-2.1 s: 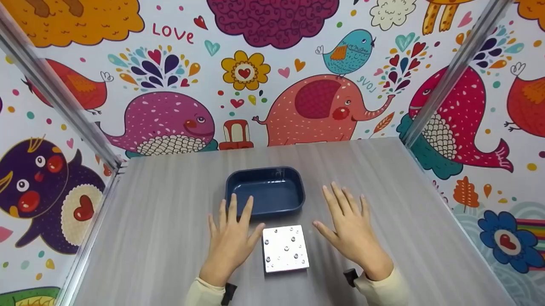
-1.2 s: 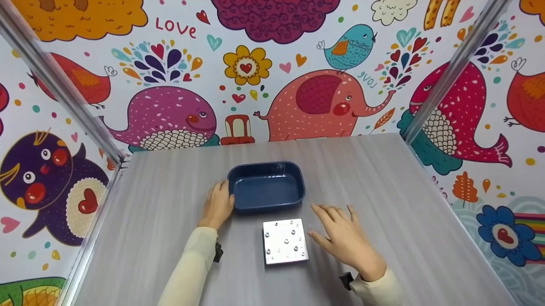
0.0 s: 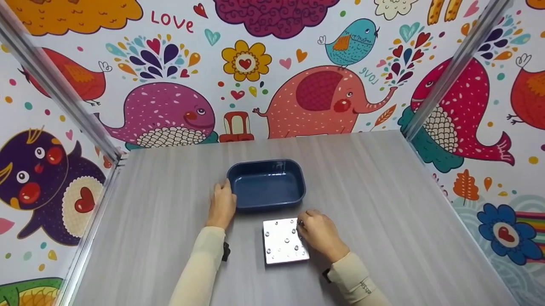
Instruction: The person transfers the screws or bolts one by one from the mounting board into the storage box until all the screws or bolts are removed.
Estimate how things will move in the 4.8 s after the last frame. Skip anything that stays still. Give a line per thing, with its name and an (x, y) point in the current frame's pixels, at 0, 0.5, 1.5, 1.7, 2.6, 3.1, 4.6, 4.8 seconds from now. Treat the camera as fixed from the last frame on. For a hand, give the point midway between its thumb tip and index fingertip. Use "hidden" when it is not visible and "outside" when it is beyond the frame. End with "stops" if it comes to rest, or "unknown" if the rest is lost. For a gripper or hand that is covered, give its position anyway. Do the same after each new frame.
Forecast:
small metal screw: (300, 223) (299, 221) (298, 192) (297, 191) (292, 191) stops
right hand: (300, 229) (300, 226) (300, 196) (299, 194) (304, 198) (298, 208) (277, 224) (277, 222)

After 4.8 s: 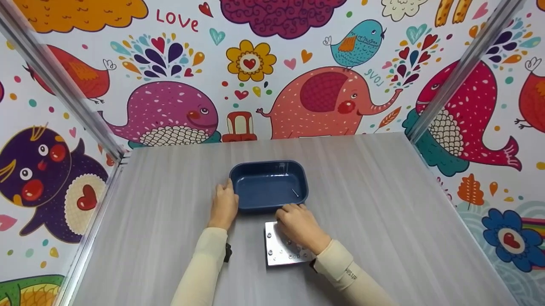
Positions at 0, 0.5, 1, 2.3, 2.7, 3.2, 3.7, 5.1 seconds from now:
small metal screw: (279, 221) (280, 214) (293, 195) (277, 182) stops
small metal screw: (294, 223) (294, 223) (294, 223) (294, 223) (294, 223) (293, 222) (293, 221) (297, 185)
right hand: (279, 224) (280, 216) (293, 200) (296, 200) (295, 211) (294, 226) (295, 226) (297, 192)

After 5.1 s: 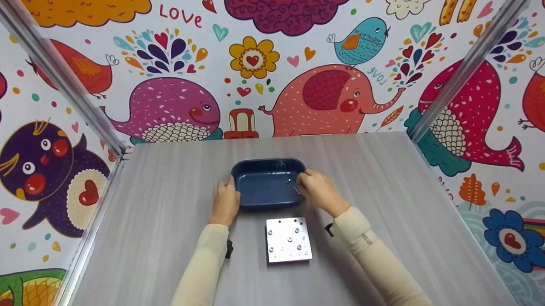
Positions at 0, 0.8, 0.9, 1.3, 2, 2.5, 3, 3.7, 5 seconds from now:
small metal screw: (298, 183) (295, 163) (295, 164) (289, 178) stops
small metal screw: (282, 248) (282, 248) (282, 248) (282, 248) (282, 248) (282, 248) (281, 247) (281, 247) (285, 227)
right hand: (299, 189) (298, 168) (299, 168) (301, 169) (302, 192) (292, 232) (282, 252) (284, 250) (288, 229)

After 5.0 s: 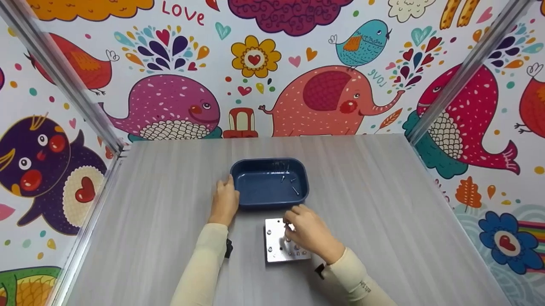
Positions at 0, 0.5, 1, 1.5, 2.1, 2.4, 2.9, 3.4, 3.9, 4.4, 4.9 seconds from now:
small metal screw: (286, 226) (298, 194) (279, 189) stops
thick metal bolt: (288, 240) (288, 240) (288, 240) (288, 240) (288, 240) (288, 240) (287, 237) (289, 234) (294, 209) (294, 194) (294, 180)
right hand: (287, 229) (300, 200) (302, 199) (303, 207) (304, 231) (294, 240) (289, 243) (290, 238) (294, 213) (293, 199) (298, 200)

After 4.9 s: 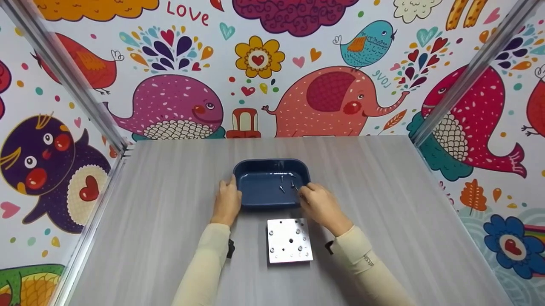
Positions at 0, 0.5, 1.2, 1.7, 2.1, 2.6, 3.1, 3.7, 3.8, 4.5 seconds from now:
small metal screw: (305, 239) (305, 239) (303, 237) (302, 237) (302, 236) (303, 230) (302, 208) (300, 194) (278, 193) (278, 193)
right hand: (300, 201) (308, 213) (303, 242) (302, 240) (303, 240) (304, 233) (303, 209) (304, 198) (304, 197) (301, 219)

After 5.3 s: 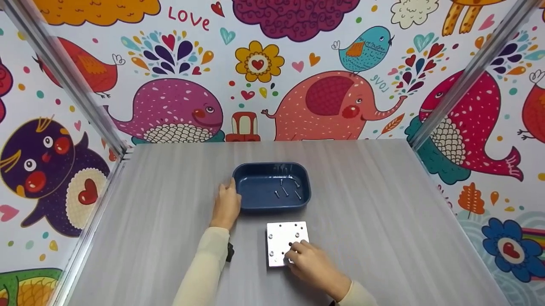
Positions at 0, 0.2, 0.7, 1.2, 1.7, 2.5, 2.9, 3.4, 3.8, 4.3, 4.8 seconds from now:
small metal screw: (290, 258) (290, 258) (290, 258) (290, 256) (292, 250) (300, 203) (299, 198) (292, 199) stops
right hand: (288, 263) (289, 262) (292, 261) (292, 260) (294, 255) (301, 206) (301, 202) (300, 208) (285, 235) (277, 258) (280, 263)

